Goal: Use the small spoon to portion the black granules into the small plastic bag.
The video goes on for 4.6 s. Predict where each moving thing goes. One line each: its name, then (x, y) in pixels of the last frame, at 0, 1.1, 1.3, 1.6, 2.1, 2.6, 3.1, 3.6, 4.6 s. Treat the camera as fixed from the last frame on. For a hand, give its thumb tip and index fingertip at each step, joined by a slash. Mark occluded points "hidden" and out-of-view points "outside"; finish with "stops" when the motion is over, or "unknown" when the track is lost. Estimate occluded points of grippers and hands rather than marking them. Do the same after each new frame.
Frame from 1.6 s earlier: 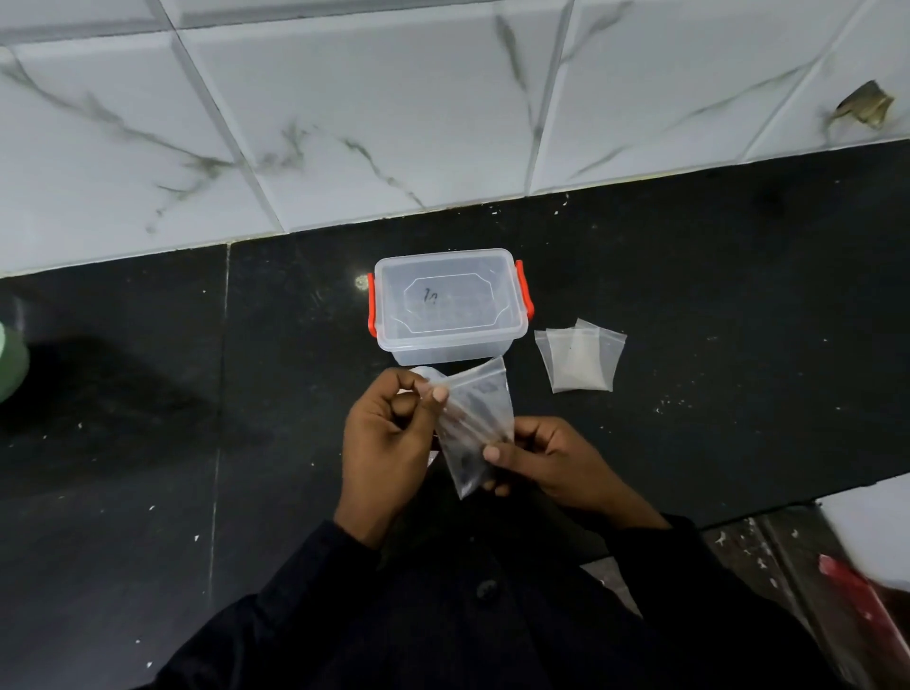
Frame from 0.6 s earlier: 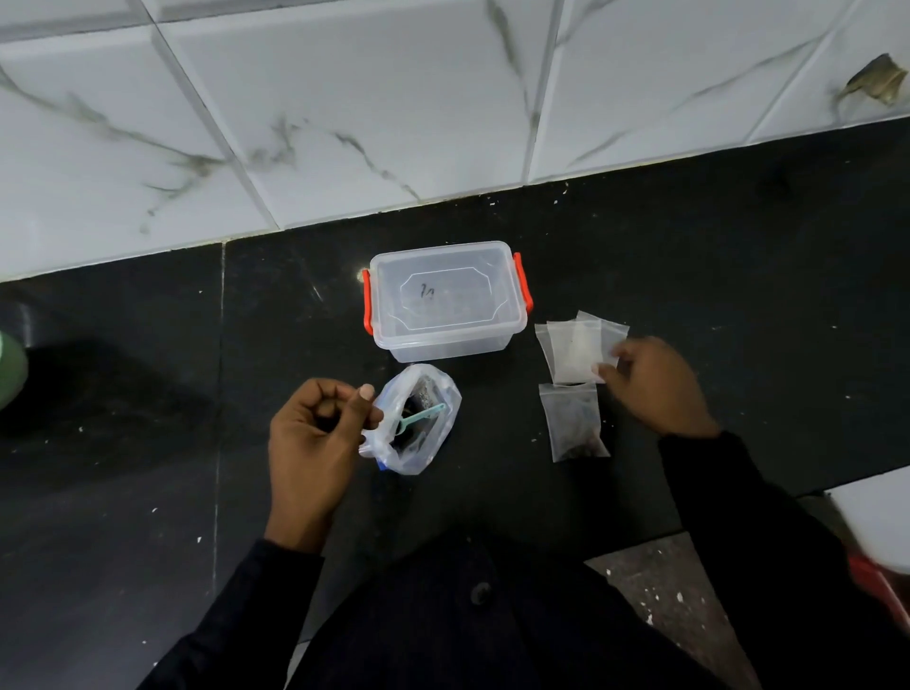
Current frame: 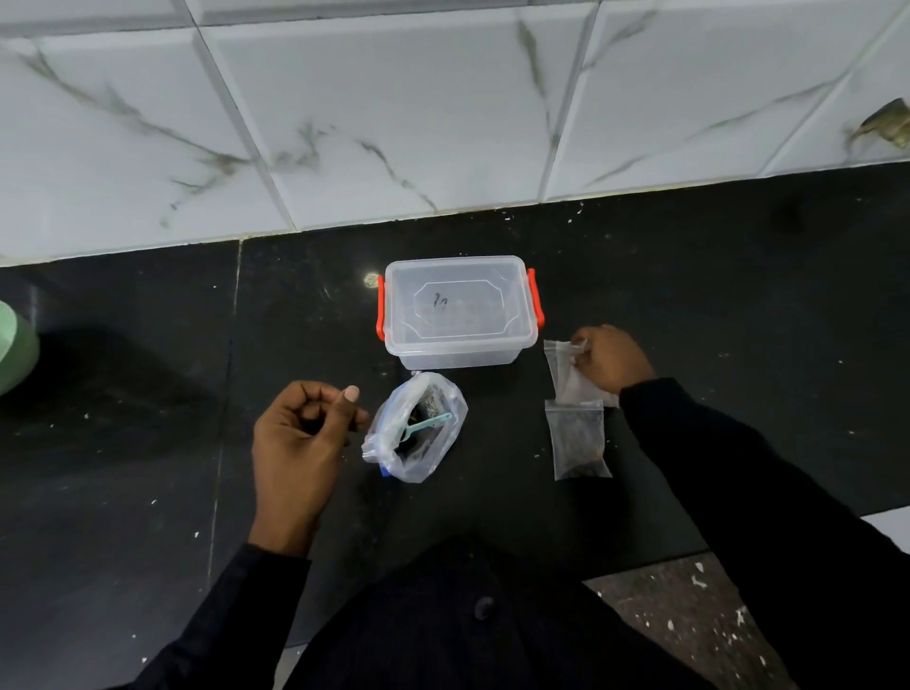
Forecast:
small clear zip bag: (580, 373) (571, 355) (566, 369) (515, 430) (491, 451) (457, 476) (422, 448) (401, 450) (382, 469)
left hand: (352, 386)/(349, 404) (365, 369)/(359, 386) (411, 351)/(400, 362) (486, 373)/(500, 360) (462, 368)/(473, 337) (439, 377)/(447, 386) (395, 386)/(404, 392) (447, 468)/(459, 434) (400, 469)/(410, 455)
right hand: (581, 358)/(578, 346) (598, 318)/(598, 322) (582, 329)/(580, 327) (504, 350)/(500, 352) (466, 366)/(465, 351) (464, 383)/(469, 387) (472, 418)/(471, 420) (441, 503)/(438, 478) (432, 417)/(428, 416)

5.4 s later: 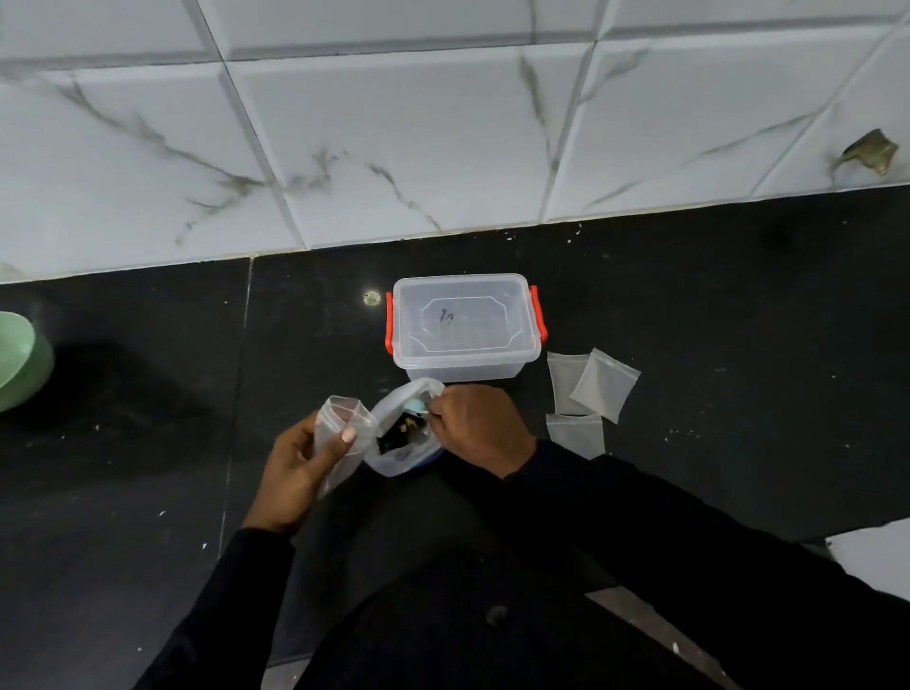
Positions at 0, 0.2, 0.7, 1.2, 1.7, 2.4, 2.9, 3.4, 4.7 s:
small clear zip bag: (343, 438) (336, 457) (357, 453) (350, 447) (359, 433) (383, 421) (362, 421) (372, 436) (336, 440)
small light blue measuring spoon: (421, 410) (420, 415) (410, 440) (409, 436) (450, 405) (395, 393) (420, 371) (429, 377) (455, 401)
left hand: (353, 431)/(360, 420) (343, 441)/(353, 441) (358, 431)/(377, 431) (360, 427)/(370, 428) (373, 438)/(376, 409) (391, 404)/(407, 379) (361, 404)/(382, 374) (377, 420)/(393, 394) (339, 425)/(352, 401)
right hand: (423, 412)/(431, 407) (426, 439)/(435, 438) (418, 439)/(422, 448) (422, 432)/(428, 444) (472, 404)/(468, 416) (430, 406)/(428, 382) (458, 385)/(450, 376) (466, 395)/(459, 389) (478, 408)/(477, 399)

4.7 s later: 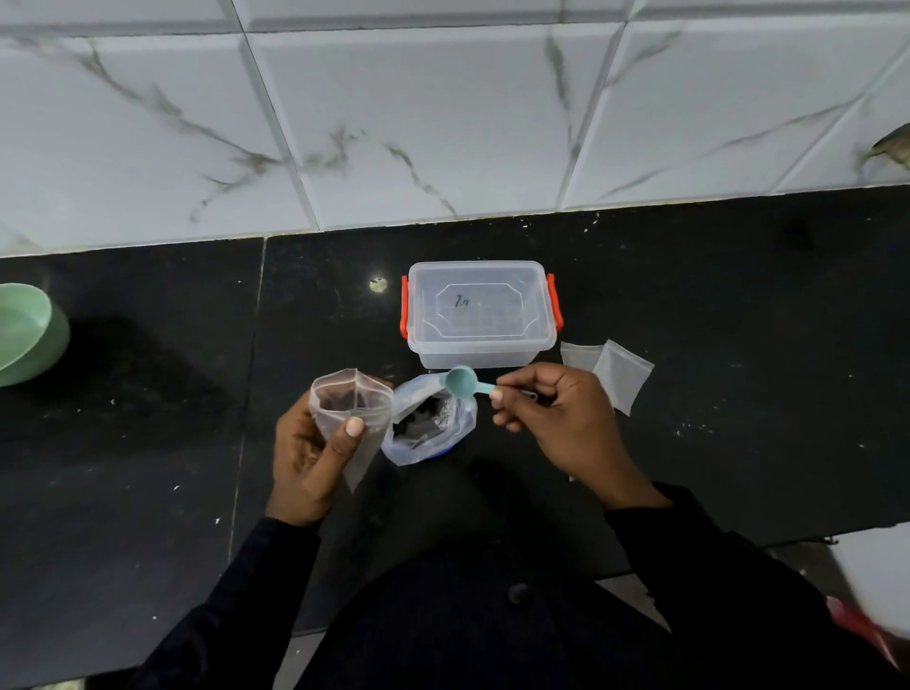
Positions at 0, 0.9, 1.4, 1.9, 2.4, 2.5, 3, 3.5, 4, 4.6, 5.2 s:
small clear zip bag: (353, 420) (354, 441) (368, 430) (378, 430) (358, 431) (355, 435) (366, 433) (369, 428) (353, 429) (407, 395) (409, 389)
small light blue measuring spoon: (471, 384) (441, 389) (423, 400) (424, 407) (434, 404) (438, 406) (421, 412) (427, 412) (457, 385) (421, 364) (422, 353)
open white plastic bag of black granules: (428, 420) (419, 403) (423, 397) (427, 395) (426, 399) (424, 401) (421, 400) (432, 394) (439, 401) stops
left hand: (357, 405)/(368, 381) (365, 426)/(372, 413) (377, 405)/(387, 403) (390, 406)/(396, 400) (369, 407)/(376, 405) (366, 415)/(372, 410) (371, 410)/(377, 407) (375, 407)/(381, 402) (370, 410)/(377, 396) (416, 360)/(437, 336) (416, 352)/(433, 318)
right hand: (494, 392)/(493, 383) (444, 406)/(452, 415) (428, 412)/(435, 418) (433, 409)/(435, 414) (451, 403)/(458, 408) (456, 402)/(463, 408) (438, 420)/(437, 424) (441, 412)/(447, 421) (478, 388)/(482, 399) (461, 369)/(460, 358) (479, 363)/(462, 312)

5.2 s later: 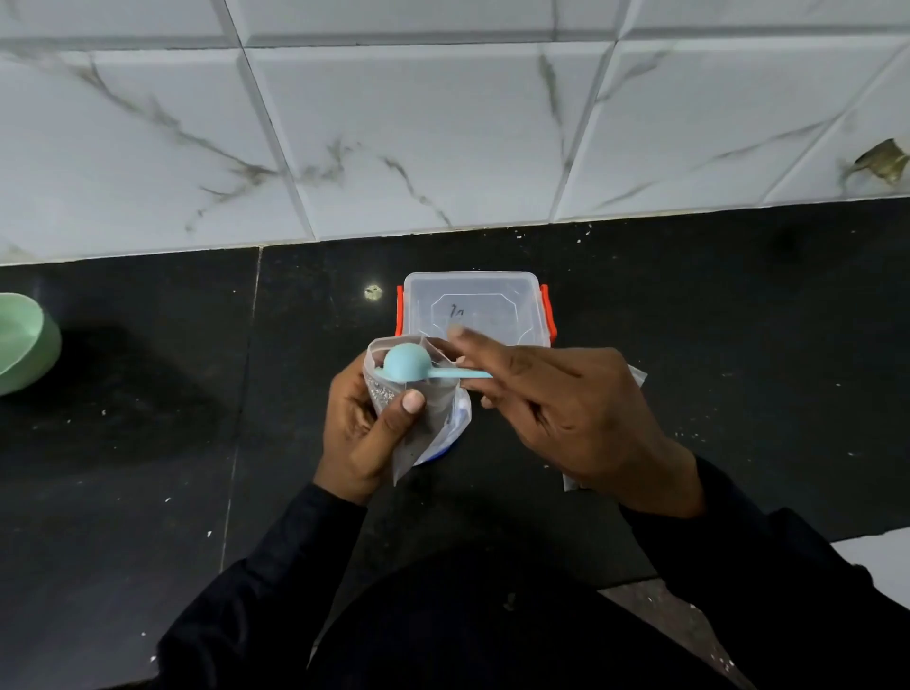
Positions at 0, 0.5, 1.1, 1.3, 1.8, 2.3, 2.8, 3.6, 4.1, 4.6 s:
small clear zip bag: (408, 401) (395, 404) (349, 438) (359, 457) (369, 473) (337, 463) (351, 456) (350, 447) (348, 451) (371, 436)
small light blue measuring spoon: (421, 366) (439, 339) (446, 418) (429, 413) (418, 420) (419, 415) (412, 421) (414, 429) (423, 418) (431, 417)
open white plastic bag of black granules: (446, 425) (446, 425) (446, 425) (446, 425) (446, 425) (446, 425) (425, 413) (426, 420) (424, 423) (434, 424)
left hand: (415, 366)/(432, 332) (407, 371)/(423, 349) (356, 415)/(374, 404) (367, 434)/(378, 427) (381, 442)/(388, 441) (344, 427)/(352, 435) (352, 425)/(364, 425) (349, 411)/(372, 414) (351, 422)/(371, 419) (363, 406)/(401, 403)
right hand: (477, 376)/(460, 326) (491, 355)/(483, 322) (463, 424)/(462, 425) (440, 419)/(439, 414) (428, 429)/(430, 434) (429, 423)/(432, 431) (421, 430)/(424, 437) (432, 427)/(432, 435) (435, 422)/(434, 426) (426, 437)/(421, 440)

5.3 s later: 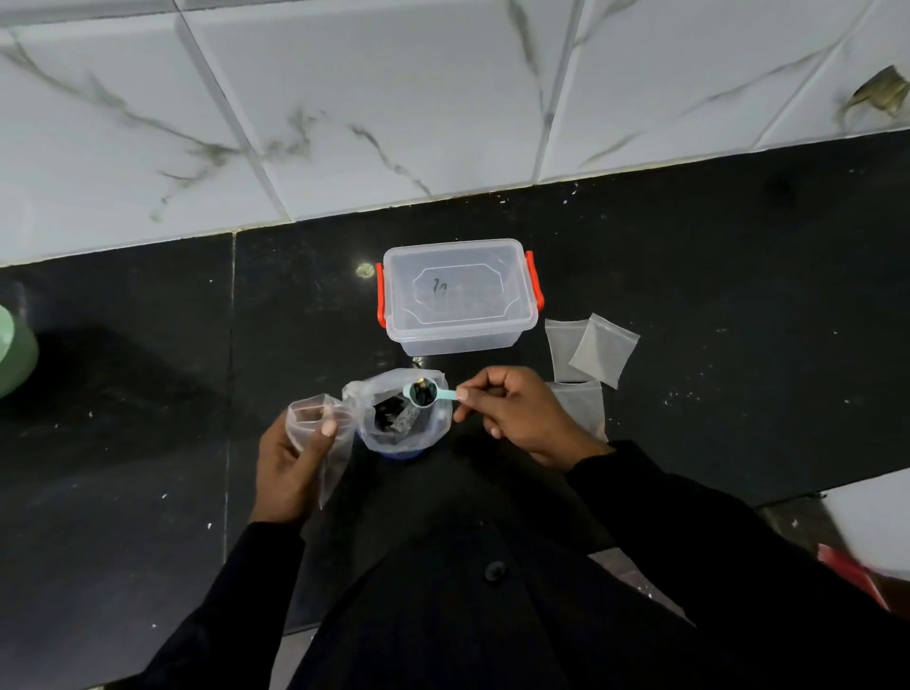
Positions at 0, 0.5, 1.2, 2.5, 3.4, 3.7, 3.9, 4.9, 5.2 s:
small clear zip bag: (321, 441) (391, 400) (391, 411) (381, 503) (346, 513) (358, 551) (396, 524) (513, 452) (503, 474)
small light blue measuring spoon: (429, 393) (417, 351) (407, 360) (409, 440) (496, 467) (437, 557) (471, 540) (601, 428) (584, 465)
left hand: (332, 420)/(340, 408) (398, 372)/(411, 351) (394, 377)/(410, 338) (416, 478)/(409, 409) (372, 518)/(360, 463) (310, 529)/(381, 473) (324, 493)/(400, 470) (512, 445)/(480, 423) (501, 474)/(506, 463)
right hand: (460, 392)/(460, 399) (464, 352)/(460, 355) (456, 372)/(451, 362) (464, 452)/(420, 410) (428, 493)/(454, 524) (365, 584)/(363, 522) (410, 545)/(414, 521) (521, 448)/(513, 442) (507, 470)/(492, 451)

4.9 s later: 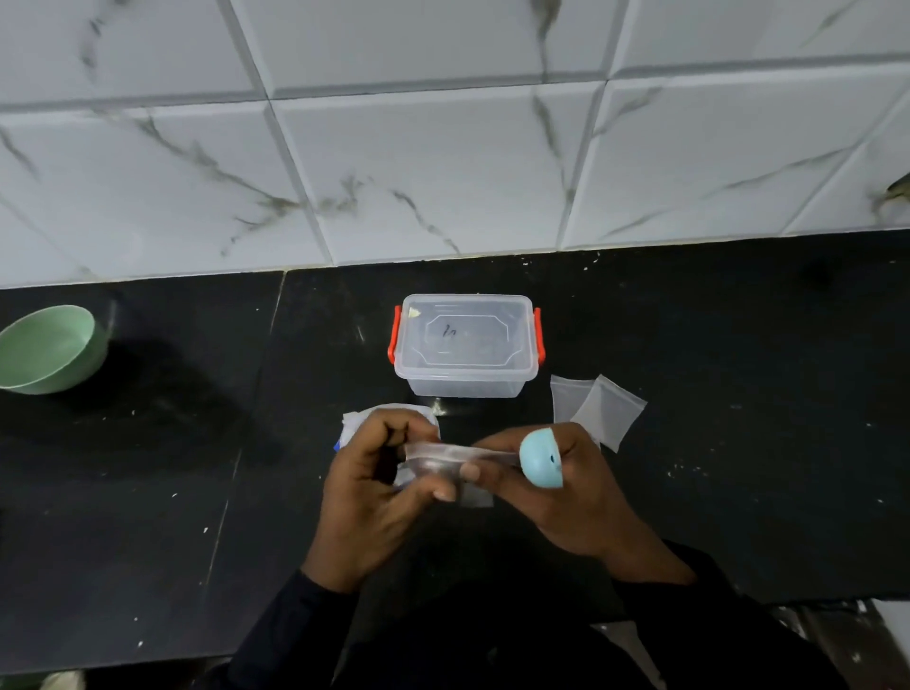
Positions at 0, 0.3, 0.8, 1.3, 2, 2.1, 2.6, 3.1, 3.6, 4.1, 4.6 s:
small clear zip bag: (458, 469) (459, 499) (476, 469) (465, 463) (471, 396) (473, 404) (484, 408) (487, 391) (477, 385) (486, 434) (480, 439)
small light blue measuring spoon: (540, 458) (536, 502) (558, 436) (557, 416) (573, 339) (571, 342) (579, 328) (583, 318) (598, 326) (550, 381) (526, 385)
left hand: (456, 462)/(436, 441) (458, 500)/(465, 490) (448, 443)/(455, 454) (437, 427)/(438, 430) (449, 379)/(424, 360) (459, 377)/(427, 349) (469, 380)/(457, 379) (476, 428)/(460, 410) (467, 429)/(462, 409) (475, 459)/(469, 437) (477, 479)/(466, 439)
right hand: (465, 467)/(457, 460) (462, 495)/(450, 473) (480, 451)/(488, 462) (476, 434)/(479, 436) (502, 381)/(500, 383) (490, 385)/(498, 383) (487, 385)/(508, 388) (489, 361)/(516, 371) (509, 365)/(516, 373) (486, 412)/(484, 399) (472, 414)/(490, 401)

